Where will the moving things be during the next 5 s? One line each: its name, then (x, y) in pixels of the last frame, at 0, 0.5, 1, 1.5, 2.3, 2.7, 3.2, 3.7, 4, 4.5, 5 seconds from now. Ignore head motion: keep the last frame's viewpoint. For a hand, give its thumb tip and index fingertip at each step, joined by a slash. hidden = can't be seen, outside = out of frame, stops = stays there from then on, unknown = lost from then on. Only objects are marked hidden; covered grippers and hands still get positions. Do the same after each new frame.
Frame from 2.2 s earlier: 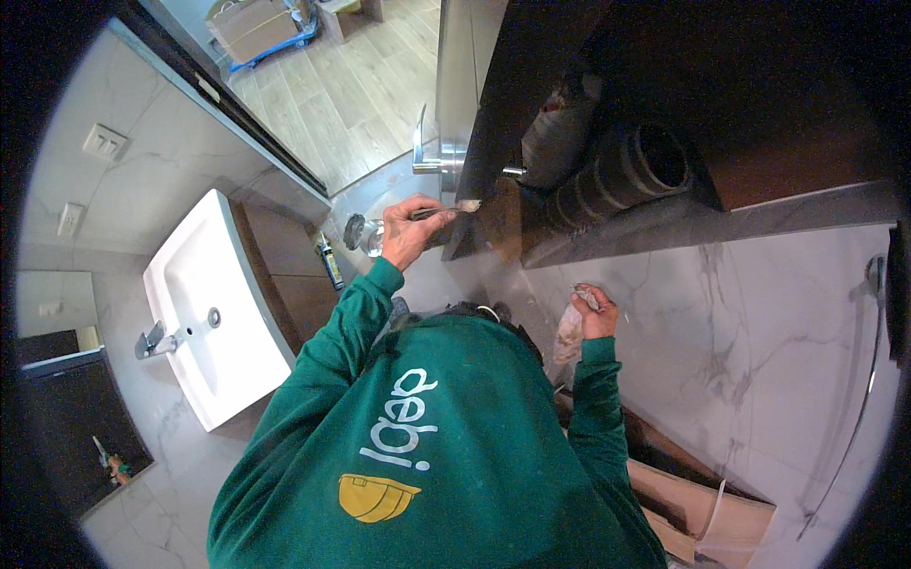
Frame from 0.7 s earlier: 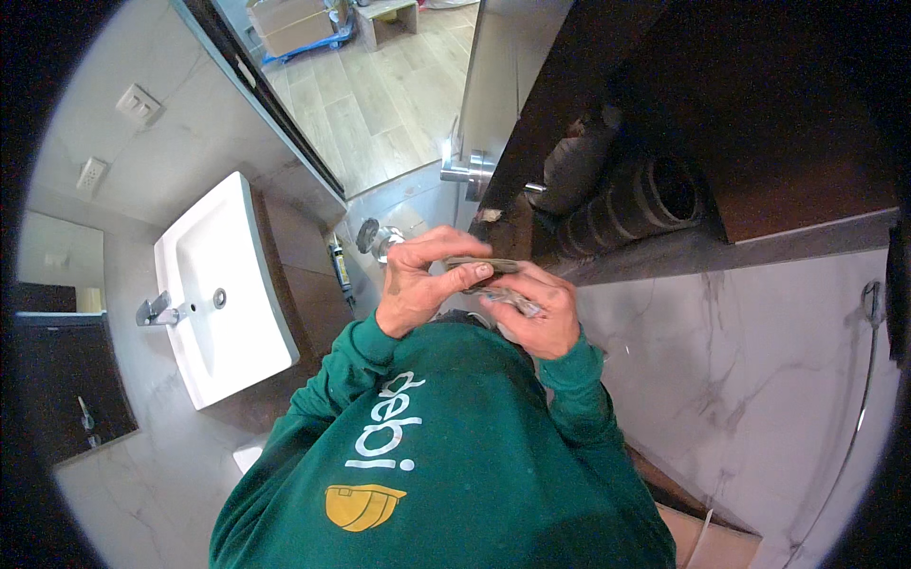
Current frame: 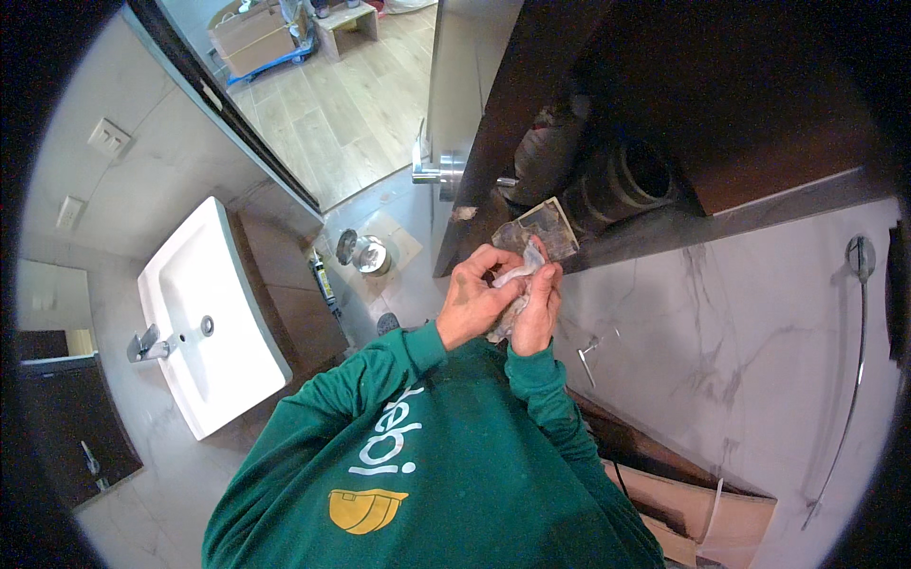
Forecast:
flat metal putty scraper: (538, 232) (577, 178) hidden hidden hidden hidden hidden hidden hidden hidden hidden
stained white rag: (515, 287) (457, 387) (431, 265) (442, 247) (450, 243) (451, 243) (445, 259) (445, 255) (430, 263) (372, 263) (380, 231)
dark wooden door with chrome handle: (487, 114) (487, 114) (485, 109) (481, 113) (484, 112) (482, 117) (481, 115) (483, 114) (485, 112) (511, 59) (528, 51)
left hand: (521, 283)/(514, 270) (441, 420)/(443, 376) (431, 241)/(429, 238) (448, 223)/(440, 226) (449, 224)/(440, 225) (450, 227)/(440, 229) (444, 241)/(439, 236) (449, 234)/(439, 238) (431, 236)/(423, 244) (328, 231)/(359, 229) (346, 205)/(373, 199)
right hand: (559, 268)/(537, 239) (556, 178)/(580, 168) (494, 166)/(516, 145) (495, 166)/(518, 156) (498, 165)/(516, 148) (498, 167)/(518, 157) (496, 161)/(520, 152) (505, 167)/(521, 153) (500, 174)/(519, 154) (511, 173)/(531, 163) (519, 169)/(535, 160)

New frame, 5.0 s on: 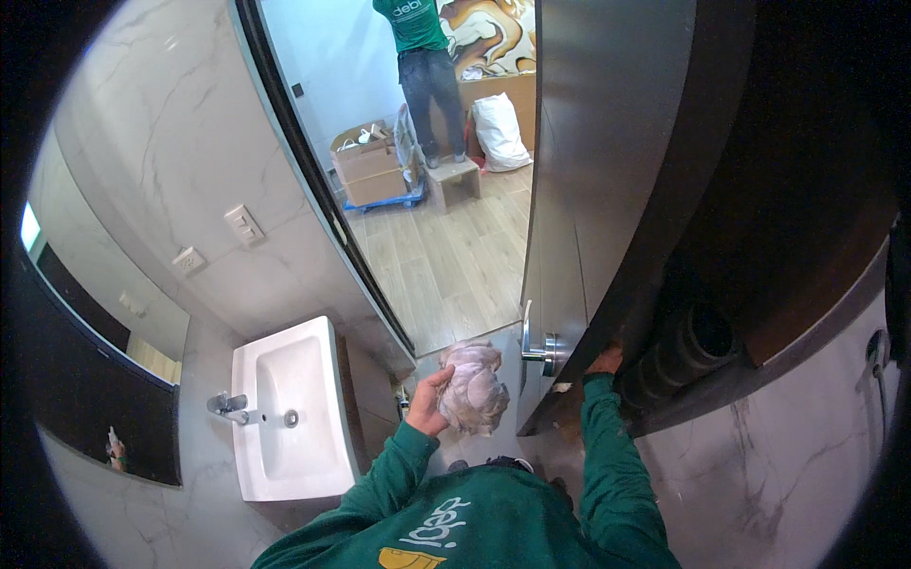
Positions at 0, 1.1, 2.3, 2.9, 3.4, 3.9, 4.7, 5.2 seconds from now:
stained white rag: (471, 387) (469, 360) (453, 388) (460, 399) (480, 408) (489, 420) (537, 405) (530, 404)
dark wooden door with chrome handle: (601, 235) (612, 233) (580, 227) (573, 234) (596, 222) (581, 298) (567, 298) (558, 297)
left hand: (447, 362)/(469, 360) (451, 346)/(452, 326) (426, 364)/(426, 358) (436, 376)/(435, 370) (469, 386)/(467, 380) (487, 408)/(490, 404) (541, 401)/(535, 393) (530, 399)/(525, 394)
right hand: (594, 340)/(608, 331) (615, 335)/(626, 328) (591, 348)/(603, 339) (586, 348)/(595, 335) (591, 345)/(604, 336) (592, 344)/(612, 338) (587, 341)/(600, 338) (579, 339)/(591, 334)

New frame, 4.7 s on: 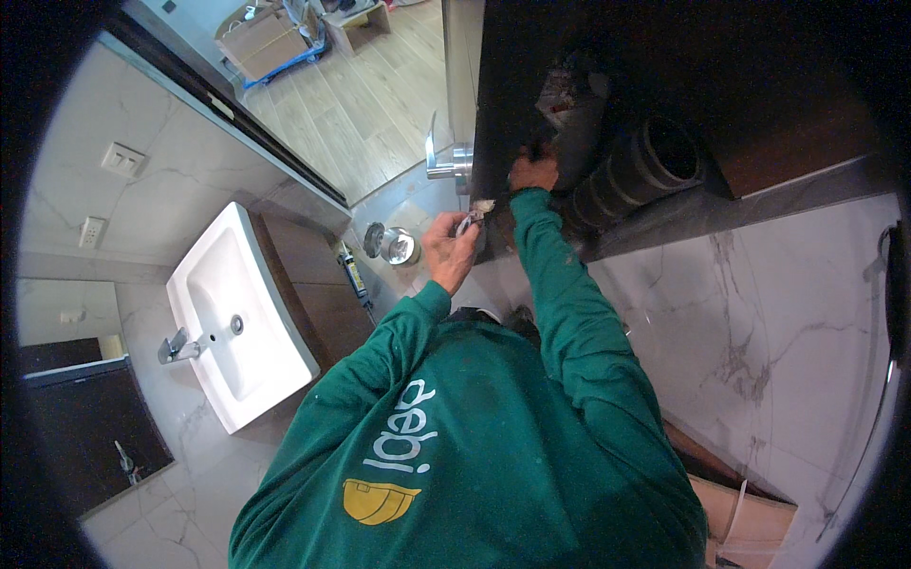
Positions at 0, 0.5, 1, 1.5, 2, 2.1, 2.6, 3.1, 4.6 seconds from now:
stained white rag: (470, 228) (461, 227) (455, 244) (466, 230) (449, 232) (448, 245) (456, 227) (413, 246) (374, 255)
dark wooden door with chrome handle: (490, 102) (478, 102) (478, 100) (483, 99) (484, 102) (486, 99) (496, 16) outside outside
left hand: (474, 222)/(466, 214) (460, 221)/(453, 217) (453, 233)/(447, 226) (461, 219)/(455, 218) (456, 226)/(450, 224) (455, 235)/(449, 234) (465, 225)/(454, 224) (409, 223)/(404, 225) (366, 233)/(369, 217)
right hand: (522, 149)/(538, 144) (511, 146)/(526, 140) (508, 143)/(529, 136) (514, 150)/(527, 145) (516, 149)/(525, 142) (519, 150)/(527, 143) (518, 149)/(530, 142) (532, 139)/(545, 138) (437, 270)/(434, 244)

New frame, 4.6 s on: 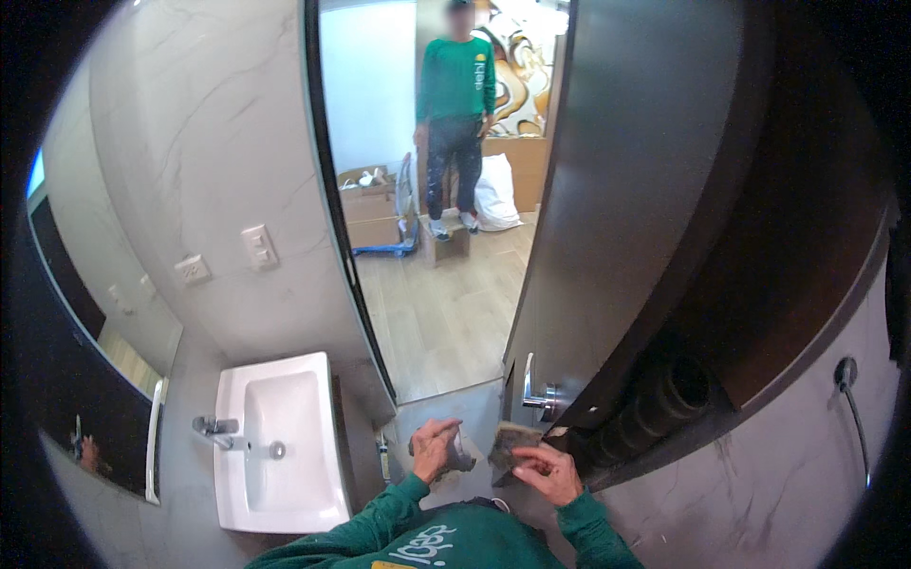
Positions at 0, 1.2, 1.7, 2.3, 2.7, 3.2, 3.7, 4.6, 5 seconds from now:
flat metal putty scraper: (514, 447) (229, 272) (446, 390) (448, 435) (435, 432) (431, 425) (433, 431) (409, 420) (444, 431)
stained white rag: (455, 452) hidden (430, 436) (429, 457) (439, 469) (454, 466) (468, 465) (636, 470) (649, 374)
left hand: (454, 433)/(459, 422) (418, 445)/(417, 436) (410, 419)/(413, 407) (430, 421)/(436, 427) (426, 415)/(431, 425) (419, 405)/(438, 406) (420, 408)/(437, 410) (406, 422)/(414, 402) (446, 435)/(456, 418)
right hand: (518, 473)/(517, 454) (250, 432)/(267, 304) (448, 414)/(450, 394) (452, 444)/(461, 437) (464, 429)/(472, 413) (465, 422)/(443, 418) (451, 435)/(434, 426) (627, 482)/(626, 435) (637, 381)/(654, 370)

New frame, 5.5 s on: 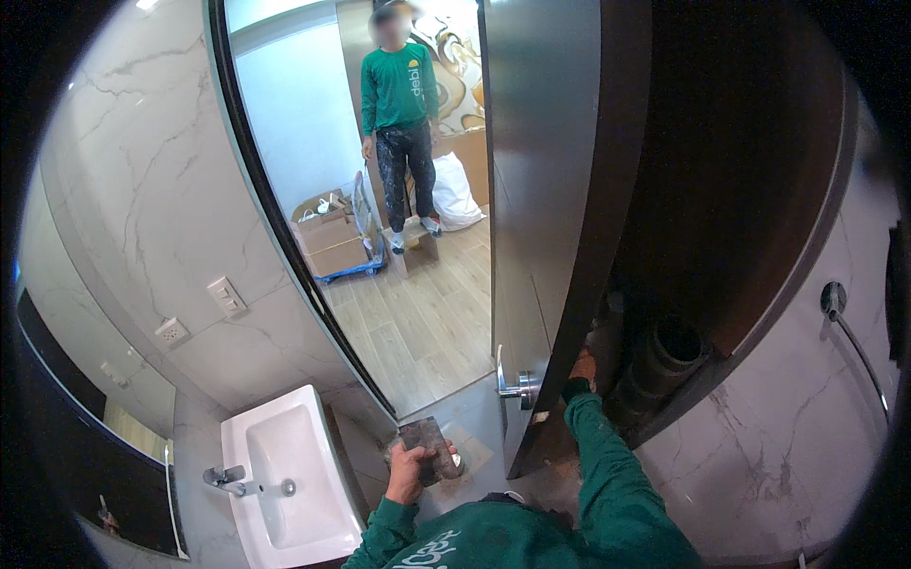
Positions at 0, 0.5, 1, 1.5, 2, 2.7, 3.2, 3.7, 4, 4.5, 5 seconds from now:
flat metal putty scraper: (427, 450) (438, 456) (441, 454) (447, 449) (457, 444) (516, 428) (520, 427) (521, 427) (515, 432) (520, 428) (522, 425)
dark wooden door with chrome handle: (555, 256) (555, 261) (558, 263) (554, 278) (546, 322) (549, 326) stops
left hand: (430, 455)/(438, 436) (440, 457)/(447, 443) (443, 453)/(450, 441) (450, 450)/(458, 438) (466, 442)/(471, 433) (530, 428)/(522, 426) (529, 428)/(518, 424) (529, 429)/(519, 424) (526, 430)/(519, 434) (529, 428)/(524, 426) (531, 426)/(524, 423)
right hand: (569, 357)/(578, 352) (572, 354)/(582, 349) (570, 361)/(581, 350) (575, 356)/(584, 346) (574, 356)/(585, 351) (561, 351)/(581, 350) (555, 356)/(574, 348) (561, 353)/(588, 342) (559, 354)/(584, 352) (556, 356)/(583, 345) (557, 351)/(587, 336)

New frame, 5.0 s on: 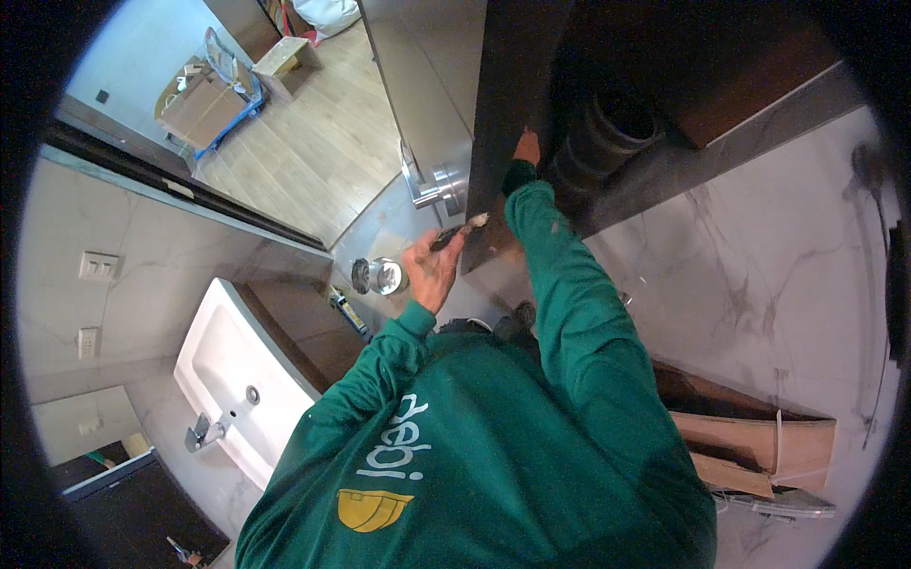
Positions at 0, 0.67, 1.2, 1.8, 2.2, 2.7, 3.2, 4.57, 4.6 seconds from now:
flat metal putty scraper: (450, 236) (441, 266) (452, 245) (452, 237) (454, 251) (452, 241) stops
dark wooden door with chrome handle: (461, 105) (461, 108) (461, 109) (459, 114) (457, 113) (456, 116) (451, 117) stops
left hand: (461, 236)/(451, 232) (451, 260)/(451, 253) (467, 244)/(460, 246) (461, 238)/(452, 241) stops
right hand: (476, 132)/(513, 110) (479, 135)/(516, 124) (473, 138)/(506, 117) (477, 140)/(507, 125) stops

